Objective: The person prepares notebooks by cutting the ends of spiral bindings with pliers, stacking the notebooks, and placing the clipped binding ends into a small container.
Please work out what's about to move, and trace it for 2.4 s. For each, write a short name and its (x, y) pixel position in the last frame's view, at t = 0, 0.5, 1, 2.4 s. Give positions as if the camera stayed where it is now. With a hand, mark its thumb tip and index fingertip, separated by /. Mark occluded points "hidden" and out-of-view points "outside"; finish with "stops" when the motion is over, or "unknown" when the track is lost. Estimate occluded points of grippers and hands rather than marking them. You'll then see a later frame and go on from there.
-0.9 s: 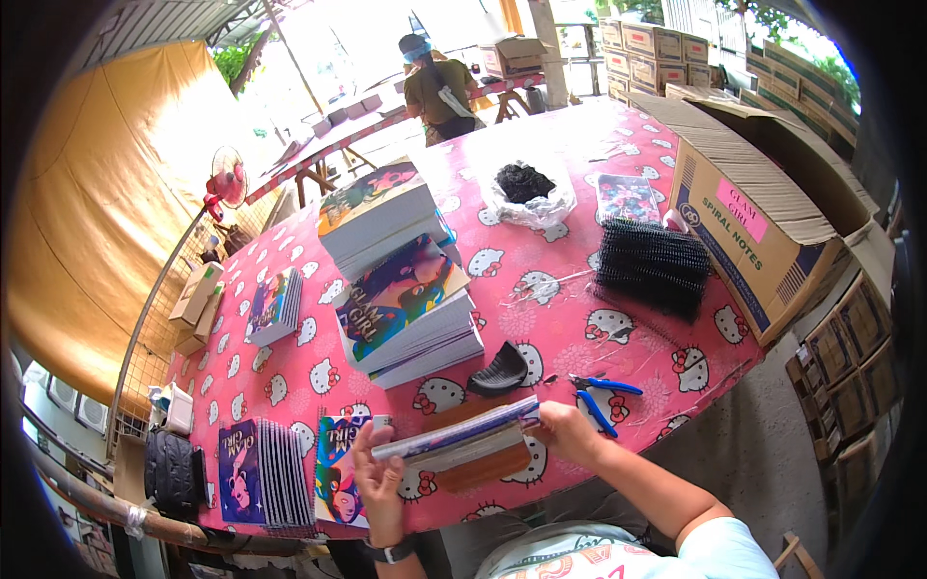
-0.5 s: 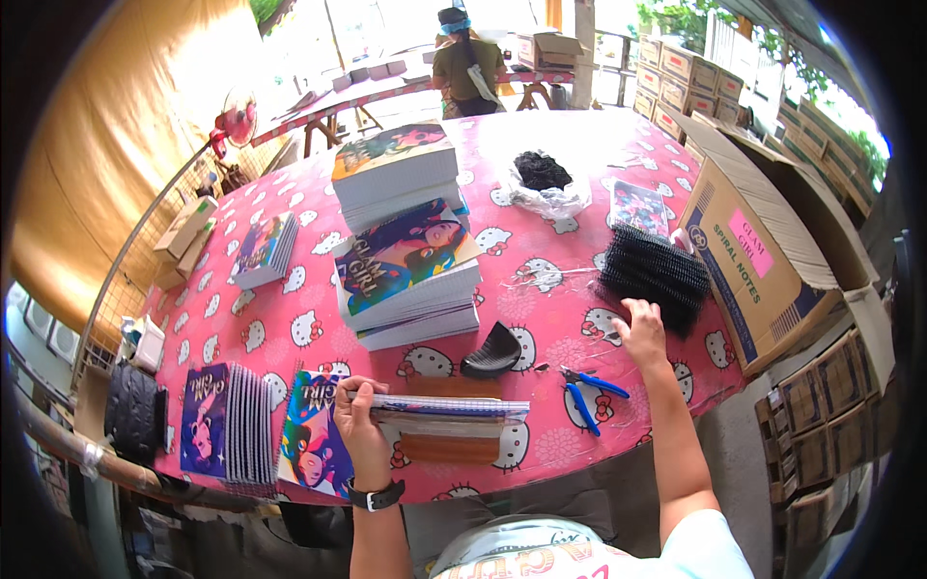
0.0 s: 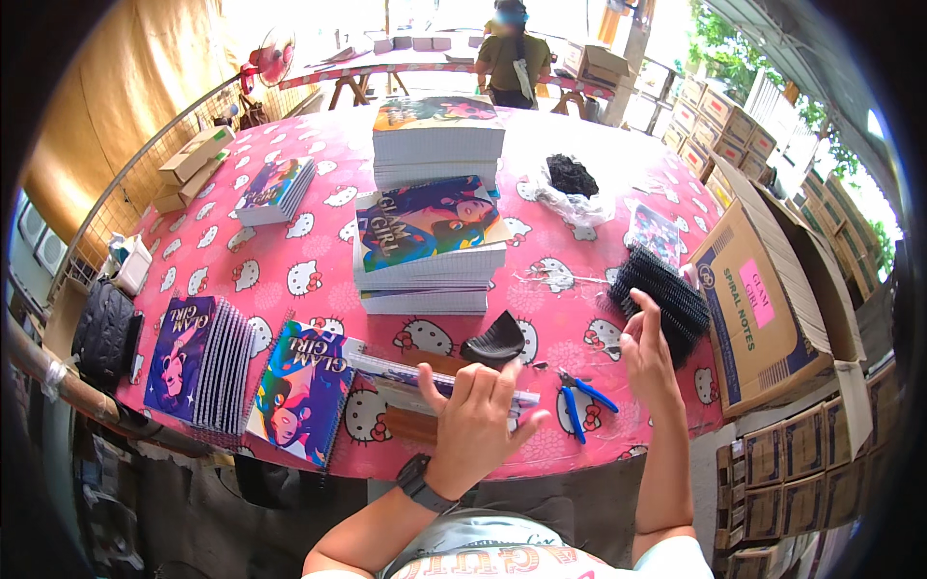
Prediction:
curved black rubber piece: (495, 340) (495, 340) (495, 340) (555, 382)
left hand: (535, 414)/(514, 369) (530, 404)/(523, 371) (535, 404)/(525, 368) (525, 413)/(526, 391)
right hand: (629, 337)/(630, 303) (556, 401)/(547, 381) (553, 398)/(542, 388) (575, 378)/(540, 373)

